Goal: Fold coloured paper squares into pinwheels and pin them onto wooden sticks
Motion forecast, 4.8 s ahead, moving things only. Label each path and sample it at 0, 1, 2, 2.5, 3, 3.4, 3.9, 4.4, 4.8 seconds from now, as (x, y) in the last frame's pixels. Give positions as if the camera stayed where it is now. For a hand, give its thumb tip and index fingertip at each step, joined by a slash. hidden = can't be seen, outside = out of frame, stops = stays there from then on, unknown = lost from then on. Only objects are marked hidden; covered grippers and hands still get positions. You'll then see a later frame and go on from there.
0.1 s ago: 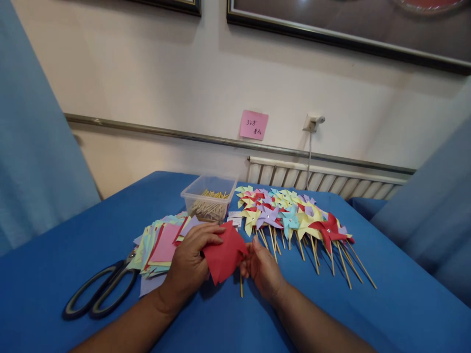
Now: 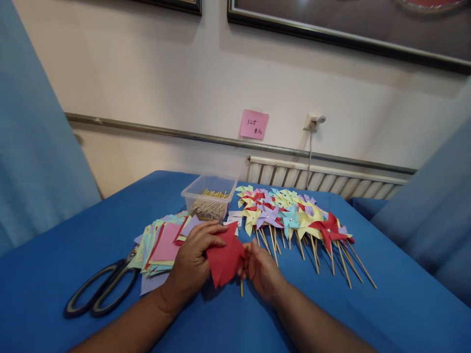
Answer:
red paper pinwheel square: (225, 254) (234, 261) (231, 248) (228, 261) (223, 246) (224, 248) (227, 247) stops
left hand: (223, 248)/(226, 247) (222, 232)/(226, 236) (231, 245)/(233, 243) (230, 245)/(233, 245) (220, 237)/(225, 232) (224, 239)/(229, 236) (235, 258)/(238, 240) (236, 255)/(238, 239) (235, 256)/(238, 244)
right hand: (252, 239)/(237, 255) (241, 254)/(235, 248) (244, 247)/(245, 248) (246, 248)/(248, 236) (233, 271)/(226, 261) (237, 260)/(236, 263) (238, 258)/(238, 264) stops

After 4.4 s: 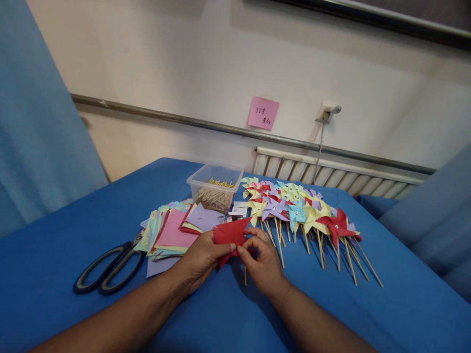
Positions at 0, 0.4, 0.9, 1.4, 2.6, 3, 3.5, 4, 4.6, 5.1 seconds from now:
red paper pinwheel square: (231, 236) (232, 238) (237, 243) (238, 250) (230, 237) (228, 238) (233, 239) stops
left hand: (241, 244)/(243, 229) (240, 245)/(243, 234) (240, 246)/(241, 234) (242, 252)/(238, 238) (230, 234)/(234, 232) (228, 234)/(232, 235) (236, 241)/(236, 241) (238, 243)/(240, 241) stops
right hand: (241, 248)/(241, 255) (240, 249)/(241, 256) (245, 241)/(248, 231) (239, 249)/(242, 239) (249, 243)/(253, 224) (236, 262)/(229, 252) (241, 247)/(244, 256) (243, 246)/(247, 256) stops

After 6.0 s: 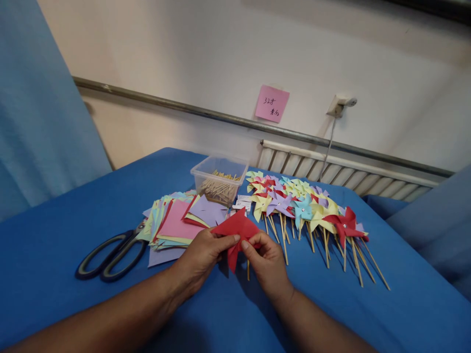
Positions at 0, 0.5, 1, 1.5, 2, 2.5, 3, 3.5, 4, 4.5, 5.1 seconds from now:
red paper pinwheel square: (238, 233) (241, 248) (246, 245) (249, 239) (248, 238) (234, 230) (233, 235) (237, 234) (241, 235) stops
left hand: (242, 237)/(243, 238) (241, 252)/(248, 247) (244, 246)/(242, 247) (246, 243)/(248, 237) (247, 243)/(248, 247) (235, 230)/(235, 227) (233, 231)/(235, 229) (238, 237)/(239, 239) (242, 239)/(243, 239) stops
right hand: (244, 242)/(248, 250) (258, 235)/(248, 232) (245, 241)/(250, 230) (253, 233)/(257, 228) (253, 233)/(258, 230) (254, 237)/(263, 218) (243, 256)/(233, 247) (242, 244)/(244, 252) (246, 240)/(251, 251) (246, 244)/(251, 255) (246, 244)/(251, 255)

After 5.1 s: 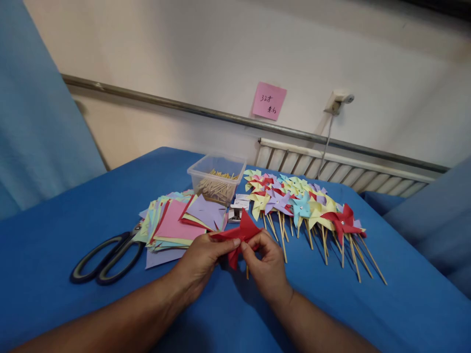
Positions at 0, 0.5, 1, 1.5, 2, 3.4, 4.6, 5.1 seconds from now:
red paper pinwheel square: (240, 236) (238, 237) (239, 258) (244, 242) (241, 243) (234, 233) (237, 238) (239, 244)
left hand: (243, 241)/(245, 239) (240, 238)/(242, 238) (240, 261)/(242, 256) (243, 238)/(244, 232) (246, 240)/(249, 236) (235, 233)/(237, 237) (242, 238)/(242, 239) (243, 242)/(243, 242)
right hand: (244, 243)/(249, 255) (249, 239)/(250, 239) (241, 251)/(241, 235) (250, 234)/(256, 228) (249, 235)/(254, 227) (240, 246)/(238, 250) (241, 242)/(244, 250) (245, 239)/(248, 229)

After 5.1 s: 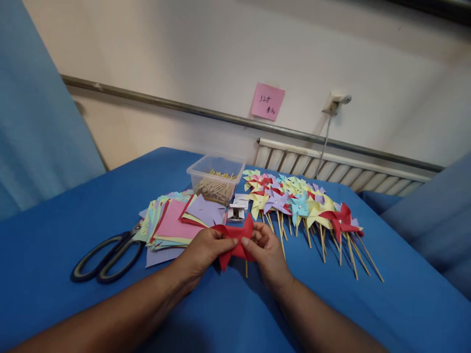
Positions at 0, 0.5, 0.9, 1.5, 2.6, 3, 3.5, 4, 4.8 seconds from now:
red paper pinwheel square: (238, 242) (240, 238) (223, 216) (214, 209) (214, 211) (215, 211) stops
left hand: (242, 240)/(243, 241) (245, 242)/(241, 241) (228, 219)/(225, 220) (219, 209)/(215, 211) (216, 210)/(214, 212) (219, 212)/(216, 213) stops
right hand: (244, 238)/(247, 228) (242, 236)/(247, 229) (259, 220)/(260, 220) (248, 228)/(246, 225) (236, 216)/(234, 217) stops

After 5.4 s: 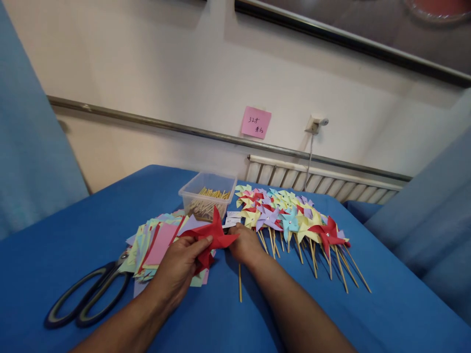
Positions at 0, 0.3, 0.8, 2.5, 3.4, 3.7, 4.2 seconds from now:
right hand: (230, 240)/(228, 240) (230, 239)/(229, 240) (233, 241)/(230, 242) (237, 264)/(232, 265) (243, 254)/(240, 256) (243, 255)/(238, 255) (234, 259)/(233, 262)

